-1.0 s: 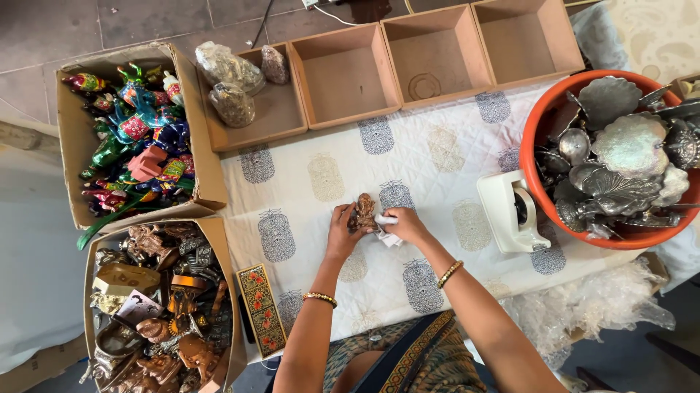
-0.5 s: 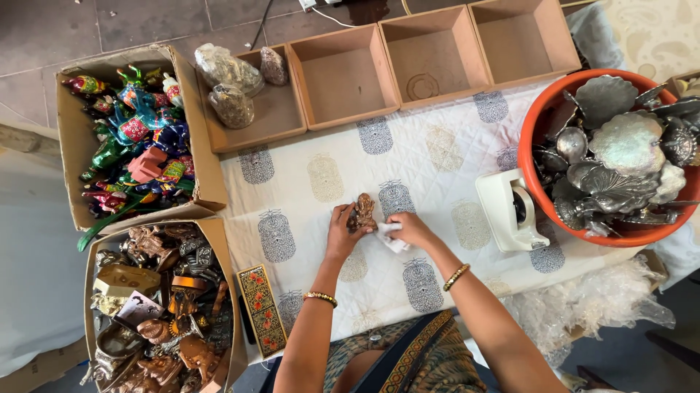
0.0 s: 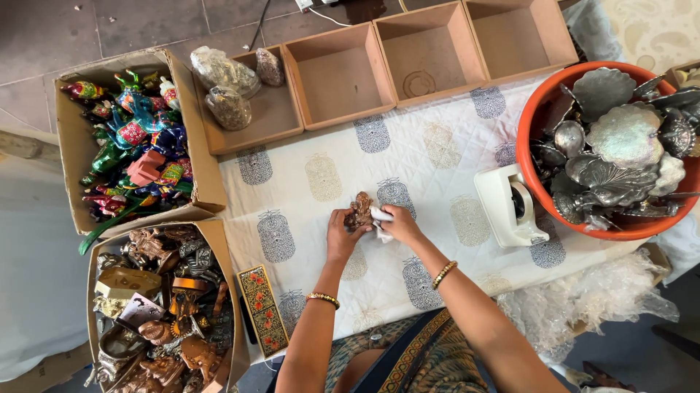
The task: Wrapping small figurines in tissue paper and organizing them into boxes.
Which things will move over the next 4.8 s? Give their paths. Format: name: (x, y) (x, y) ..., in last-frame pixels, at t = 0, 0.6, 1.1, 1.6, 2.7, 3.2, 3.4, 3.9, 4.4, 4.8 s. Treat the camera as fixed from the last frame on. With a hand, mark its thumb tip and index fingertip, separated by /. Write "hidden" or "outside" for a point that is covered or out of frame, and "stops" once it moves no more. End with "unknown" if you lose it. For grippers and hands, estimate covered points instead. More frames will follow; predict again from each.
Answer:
white tissue: (381, 221) (364, 198) (386, 223) (366, 208) (370, 212) (376, 193) (358, 201) (378, 225) (353, 205) (367, 215)
left hand: (371, 228)/(351, 212) (370, 228)/(351, 213) (372, 230)/(352, 215) (370, 231)/(351, 216) (369, 230)/(348, 219) (367, 233)/(350, 221) stops
right hand: (382, 224)/(380, 216) (370, 202)/(361, 192) (391, 226)/(385, 220) (374, 211)/(371, 202) (378, 221)/(375, 209) (384, 197)/(378, 187) (369, 207)/(358, 196) (383, 229)/(376, 220) (364, 207)/(352, 197) (377, 224)/(372, 215)

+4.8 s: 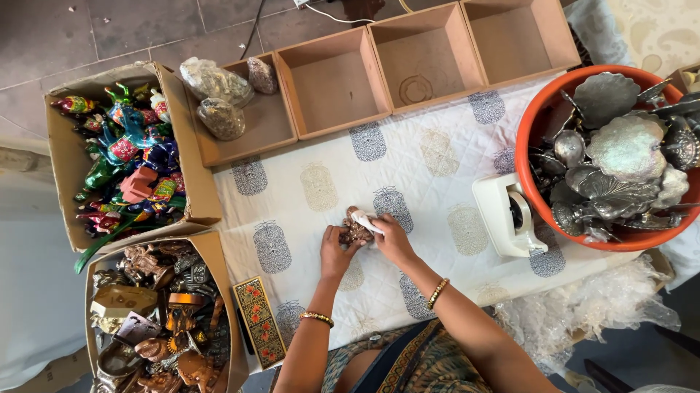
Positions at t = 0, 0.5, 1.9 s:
white tissue: (365, 222) (368, 199) (362, 220)
right hand: (376, 231)/(370, 222) (375, 202)/(369, 194) (376, 229)/(361, 212)

